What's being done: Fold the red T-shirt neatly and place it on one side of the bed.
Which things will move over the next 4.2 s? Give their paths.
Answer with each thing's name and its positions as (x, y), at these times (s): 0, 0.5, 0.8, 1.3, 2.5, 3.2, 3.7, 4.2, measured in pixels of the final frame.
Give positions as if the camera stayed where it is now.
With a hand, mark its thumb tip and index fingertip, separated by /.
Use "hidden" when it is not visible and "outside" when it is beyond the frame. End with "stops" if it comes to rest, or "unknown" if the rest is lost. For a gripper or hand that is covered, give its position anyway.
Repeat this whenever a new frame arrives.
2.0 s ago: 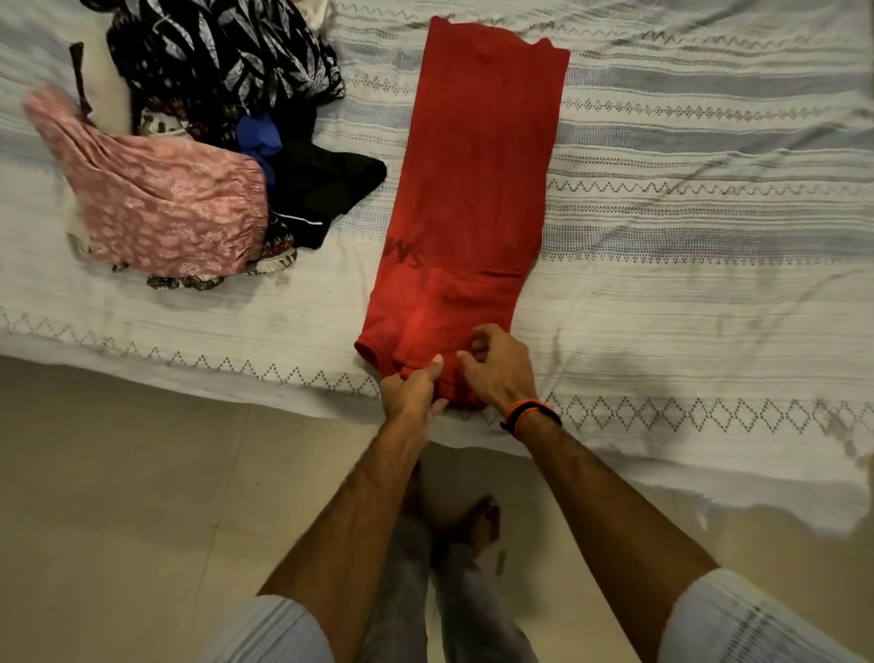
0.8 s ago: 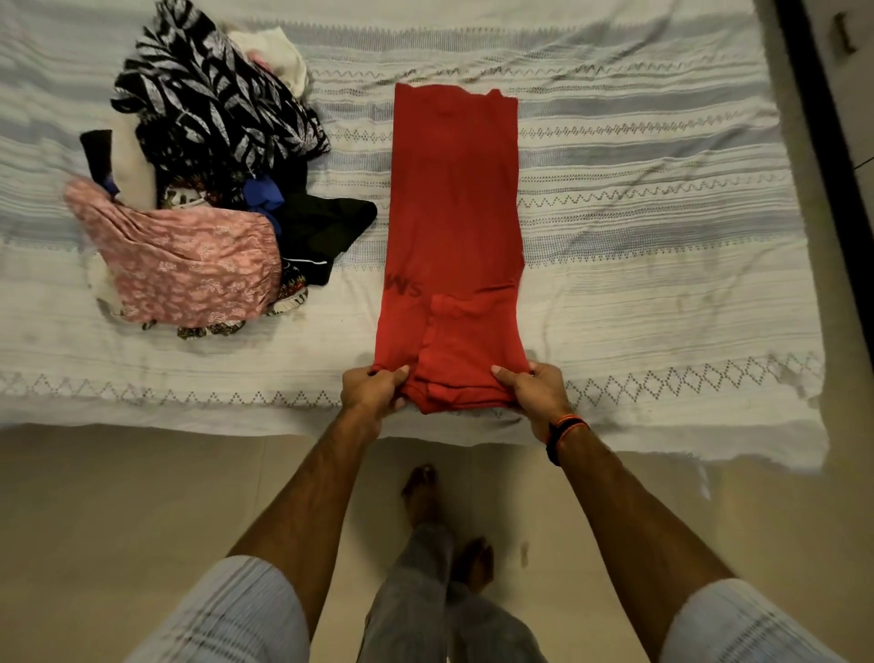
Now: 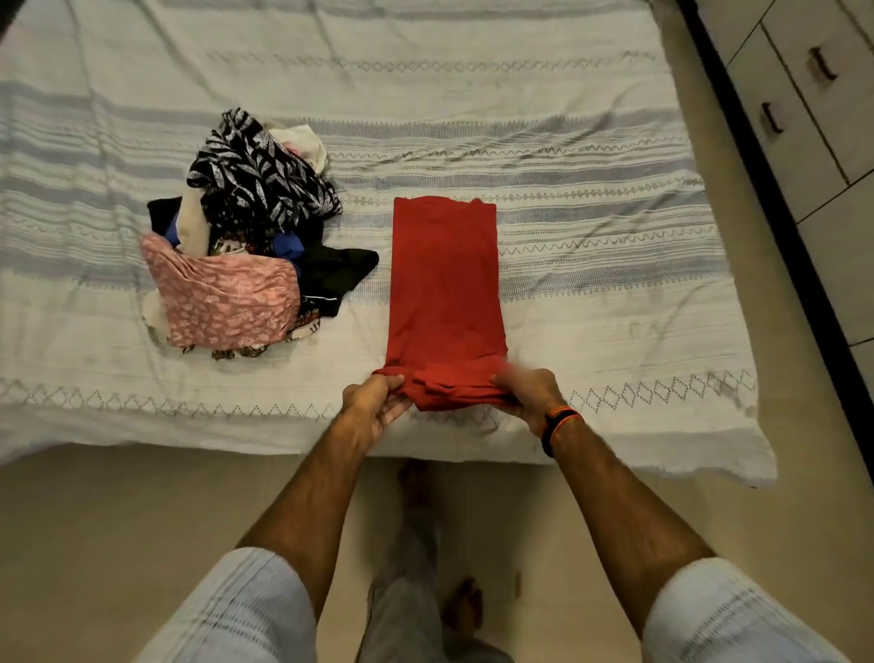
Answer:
red T-shirt: (445, 303) (444, 271) (444, 268) (445, 272) (454, 282) (449, 260) (449, 269) (452, 261)
left hand: (404, 386)/(402, 379) (406, 265)/(405, 274) (422, 336)/(415, 326) (406, 335)/(384, 338) (395, 314)/(394, 311) (412, 246)/(395, 251) (420, 278)/(399, 289) (427, 271)/(411, 276)
right hand: (492, 381)/(496, 377) (484, 254)/(487, 267) (464, 329)/(479, 318) (475, 335)/(506, 326) (508, 306)/(520, 302) (489, 234)/(493, 246) (475, 283)/(501, 288) (473, 268)/(485, 270)

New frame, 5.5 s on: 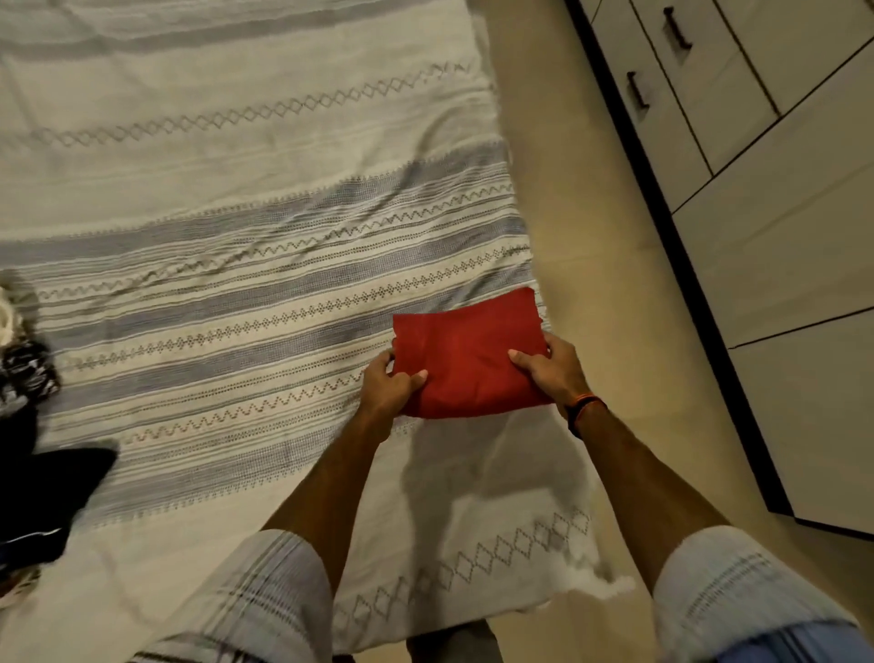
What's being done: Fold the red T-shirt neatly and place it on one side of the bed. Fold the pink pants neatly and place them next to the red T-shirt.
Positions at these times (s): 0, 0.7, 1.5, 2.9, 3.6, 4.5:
red T-shirt: (470, 357) (475, 370) (499, 357) (499, 357) (499, 357) hidden
left hand: (427, 372)/(401, 350) (443, 394)/(425, 379) (204, 524)/(197, 504) outside outside unknown
right hand: (506, 354)/(518, 337) (531, 380)/(540, 368) (304, 484)/(310, 464) outside outside outside

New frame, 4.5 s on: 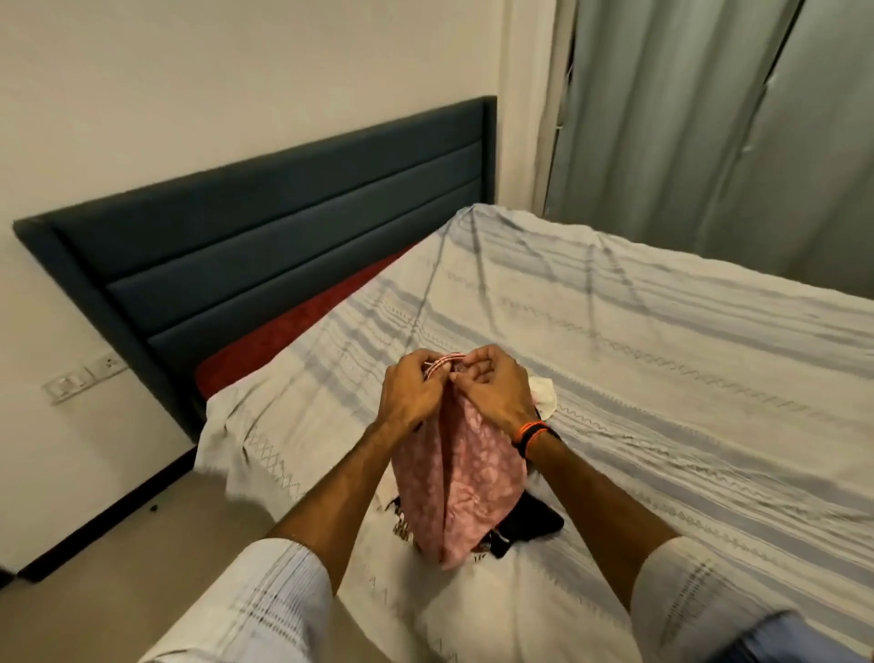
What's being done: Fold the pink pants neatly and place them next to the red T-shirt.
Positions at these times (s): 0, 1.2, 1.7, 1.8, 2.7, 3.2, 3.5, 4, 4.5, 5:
pink patterned pants: (457, 465) (660, 366) outside outside (784, 334) (770, 324) (760, 335) (778, 336) (788, 368) (779, 404)
left hand: (445, 364)/(445, 362) (619, 124)/(611, 136) outside/(812, 8) outside (786, 98)/(746, 113) outside (855, 167)/outside (811, 146)/(731, 133) (836, 166)/(797, 170) (845, 207)/(816, 206)
right hand: (452, 377)/(464, 366) (800, 193)/(849, 209) outside outside outside outside outside/(859, 140) outside outside outside

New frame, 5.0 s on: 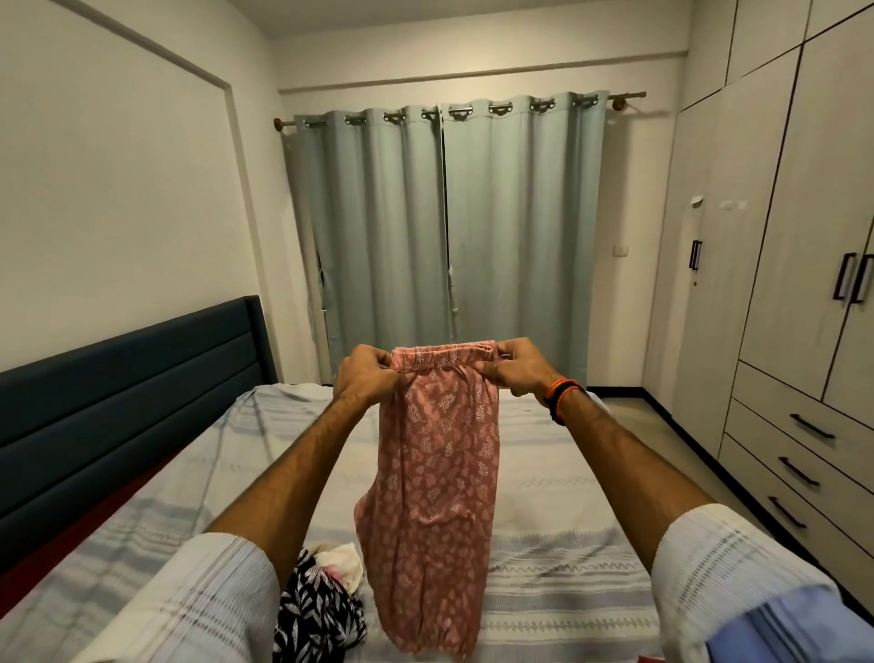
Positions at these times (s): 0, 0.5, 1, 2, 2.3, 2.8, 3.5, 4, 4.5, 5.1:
pink patterned pants: (434, 499) (470, 532) (465, 530) (476, 587) outside outside outside outside outside outside
left hand: (417, 371)/(403, 374) (436, 393)/(422, 392) (435, 418)/(424, 426) (442, 623)/(443, 618) outside outside outside outside outside outside
right hand: (473, 363)/(475, 366) (499, 386)/(498, 391) (490, 412)/(495, 418) (517, 598)/(525, 602) outside outside outside outside outside outside

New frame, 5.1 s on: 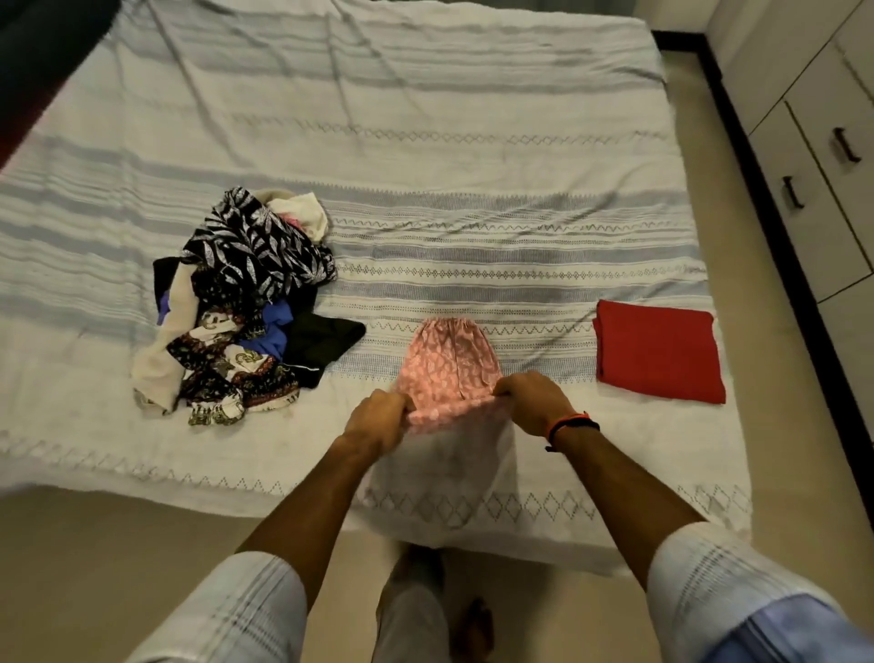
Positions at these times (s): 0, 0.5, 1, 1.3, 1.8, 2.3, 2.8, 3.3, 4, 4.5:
pink patterned pants: (449, 373) (443, 358) (442, 358) (442, 358) (443, 355) (452, 347) (535, 357) (655, 436) (687, 447) (705, 459)
left hand: (404, 422)/(413, 410) (398, 327)/(404, 320) (429, 377)/(428, 338) (431, 389)/(427, 344) (426, 355)/(394, 353) (439, 352)/(425, 346) (523, 360)/(504, 352) (630, 437)/(607, 420) (637, 448)/(602, 425) (567, 423)/(533, 405)
right hand: (511, 396)/(499, 396) (490, 315)/(484, 317) (465, 372)/(468, 341) (461, 373)/(469, 343) (463, 352)/(487, 348) (467, 341)/(482, 344) (550, 359)/(565, 360) (672, 439)/(686, 443) (717, 471)/(726, 454) (616, 433)/(621, 421)

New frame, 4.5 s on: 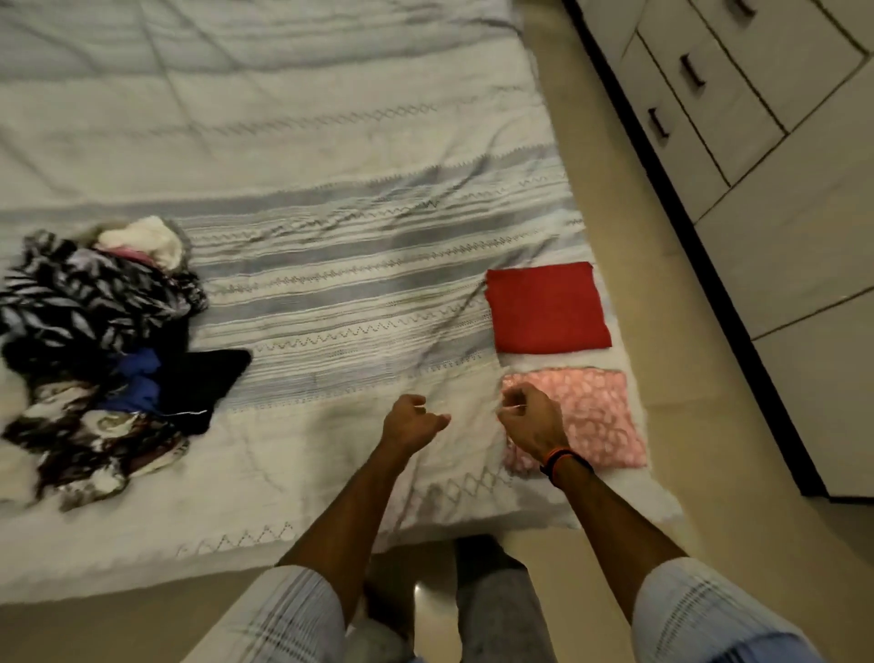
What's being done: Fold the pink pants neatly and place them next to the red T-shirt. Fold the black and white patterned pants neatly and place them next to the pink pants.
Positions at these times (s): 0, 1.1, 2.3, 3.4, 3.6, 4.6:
black and white leaf-patterned pants: (96, 294) (96, 294) (18, 247) outside outside outside
left hand: (451, 416)/(422, 402) (17, 399)/(16, 394) outside outside unknown
right hand: (500, 413)/(505, 398) (95, 364)/(101, 352) outside outside outside outside

